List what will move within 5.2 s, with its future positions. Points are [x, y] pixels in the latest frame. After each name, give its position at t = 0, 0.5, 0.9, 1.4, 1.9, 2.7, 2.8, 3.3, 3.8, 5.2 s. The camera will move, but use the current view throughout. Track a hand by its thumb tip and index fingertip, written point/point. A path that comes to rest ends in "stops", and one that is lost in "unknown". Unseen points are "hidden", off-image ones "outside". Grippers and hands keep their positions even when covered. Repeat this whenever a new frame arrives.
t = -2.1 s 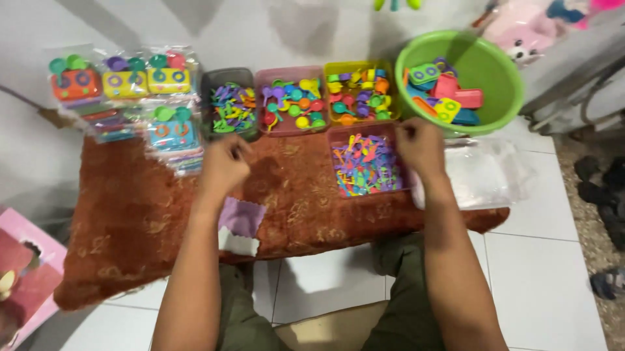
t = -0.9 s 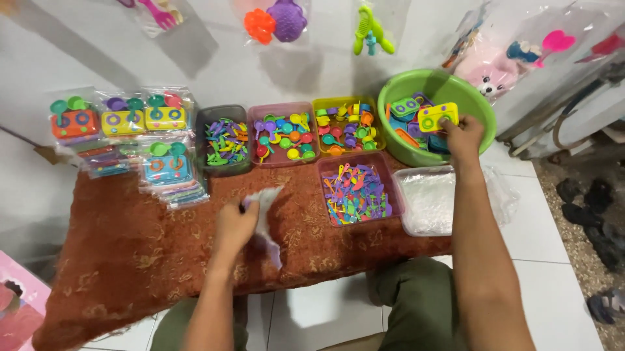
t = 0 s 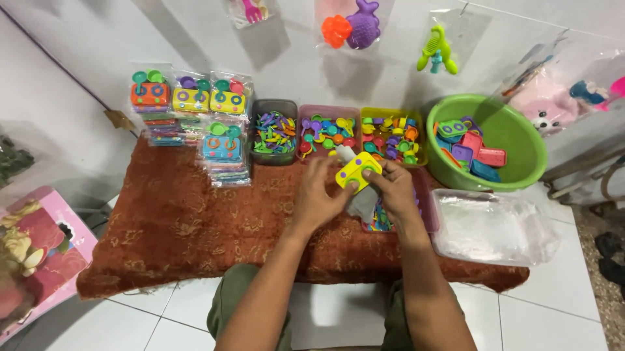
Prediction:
yellow toy stove: [358, 173] [352, 165] [331, 166] [325, 162] [330, 171] [332, 182] [334, 182] [337, 181] [335, 176] [339, 184]
purple and white cloth: [359, 195] [368, 188] [385, 178] [366, 168] [366, 178] [348, 206] [350, 209] [361, 205] [355, 177] [353, 189]
left hand: [357, 187]/[341, 159] [354, 175]/[346, 166] [341, 174]/[335, 167] [334, 167]/[324, 152] [352, 185]/[326, 160] [344, 172]/[340, 173] [355, 191]/[348, 182] [351, 198]/[349, 176] [350, 193]/[346, 171] [329, 167]/[340, 176]
right hand: [364, 172]/[370, 170] [375, 169]/[369, 175] [382, 172]/[396, 169] [376, 164]/[377, 156] [378, 163]/[379, 162] [363, 196]/[364, 191] [364, 191]/[366, 187] [368, 188]/[366, 183] [348, 180]/[354, 174] [358, 183]/[351, 178]

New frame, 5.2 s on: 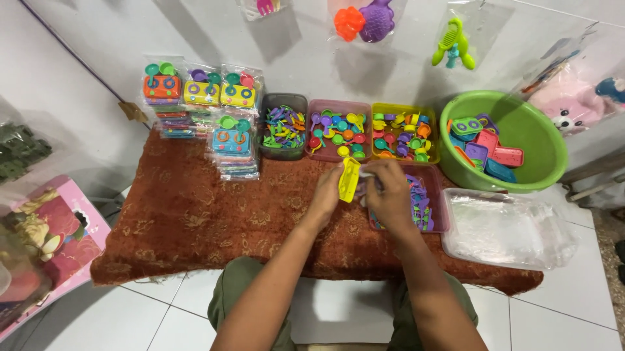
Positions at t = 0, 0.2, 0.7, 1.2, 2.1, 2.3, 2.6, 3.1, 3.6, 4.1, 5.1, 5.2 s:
yellow toy stove: [349, 179] [347, 177] [346, 177] [345, 177] [347, 179] [345, 177] [347, 178] [343, 169] [348, 171] [340, 173] stops
purple and white cloth: [363, 185] [369, 178] [361, 185] [366, 184] [352, 199] [348, 203] [348, 207] [347, 206] [345, 206] hidden hidden [345, 220]
left hand: [339, 161]/[350, 171] [341, 161]/[351, 168] [339, 162]/[350, 166] [338, 161]/[351, 170] [338, 162]/[351, 173] [335, 159]/[347, 172] [337, 160]/[348, 173] [330, 162]/[342, 161] [337, 164]/[349, 166] [334, 156]/[337, 150] [327, 150]/[342, 155] [333, 152]/[344, 150]
right hand: [369, 178]/[362, 173] [378, 175]/[369, 173] [355, 186]/[353, 181] [385, 168]/[387, 161] [353, 182]/[347, 177] [349, 187]/[344, 184] [353, 185]/[347, 180] [343, 191]/[335, 187] [345, 190]/[341, 184] [339, 199]/[331, 197] [340, 199]/[333, 195] [346, 197]/[339, 194]

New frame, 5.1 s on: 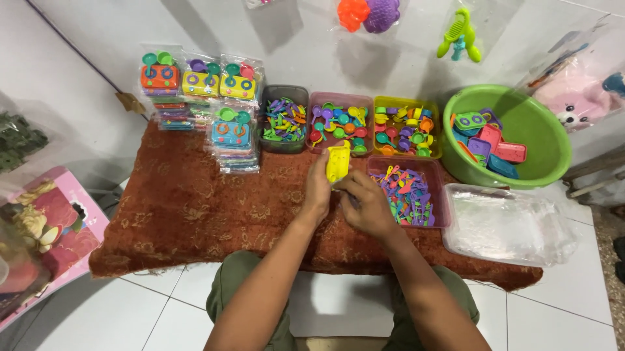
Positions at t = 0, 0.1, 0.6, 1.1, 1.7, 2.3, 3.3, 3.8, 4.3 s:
purple and white cloth: hidden [347, 214] [339, 214] [337, 213] [335, 214] [337, 203] [339, 202] [352, 192] [340, 203]
left hand: [329, 143]/[344, 148] [335, 145]/[347, 143] [334, 147]/[341, 137] [336, 153]/[340, 135] [325, 151]/[336, 143] [330, 155]/[340, 148] [324, 146]/[342, 143] [336, 150]/[343, 146] [333, 147]/[345, 150]
right hand: [342, 193]/[334, 189] [347, 191]/[340, 187] [341, 200]/[335, 189] [336, 195]/[334, 190] [336, 194]/[330, 190] [340, 186]/[335, 181] [345, 184]/[339, 172] [361, 172]/[362, 163] [349, 186]/[341, 177]

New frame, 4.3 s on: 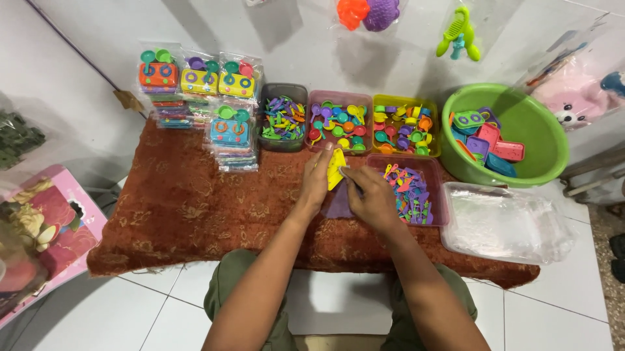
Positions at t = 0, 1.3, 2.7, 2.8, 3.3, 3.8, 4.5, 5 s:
yellow toy stove: [335, 169] [346, 184] [348, 187] [350, 195] [346, 175] [346, 172] [343, 172] [331, 163]
purple and white cloth: [339, 200] [365, 176] [363, 181] [365, 178] [355, 192] [359, 162] [360, 187] [356, 188]
left hand: [332, 144]/[344, 147] [351, 162]/[359, 161] [347, 158]/[354, 184] [352, 161]/[360, 184] [340, 151]/[353, 147] [345, 155]/[354, 146] [339, 151]/[352, 151] [306, 144]/[335, 140]
right hand: [348, 183]/[341, 174] [359, 173]/[361, 162] [352, 181]/[355, 171] [356, 179]/[359, 170] [352, 180]/[357, 175] [350, 178]/[360, 172] [359, 173]/[364, 172] [367, 173]/[371, 168]

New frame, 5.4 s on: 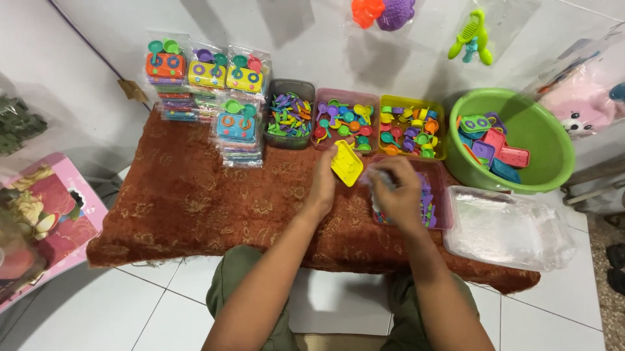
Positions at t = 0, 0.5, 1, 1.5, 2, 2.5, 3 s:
purple and white cloth: [374, 179] [367, 184] [369, 184] [370, 195] [366, 197] [368, 184] [361, 192]
left hand: [340, 140]/[354, 141] [349, 151]/[361, 146] [350, 158]/[363, 147] stops
right hand: [369, 172]/[371, 168] [356, 175]/[354, 172] [357, 175]/[353, 173] [363, 173]/[368, 169] [357, 179]/[361, 173] [356, 178]/[356, 177] [353, 187]/[352, 186]

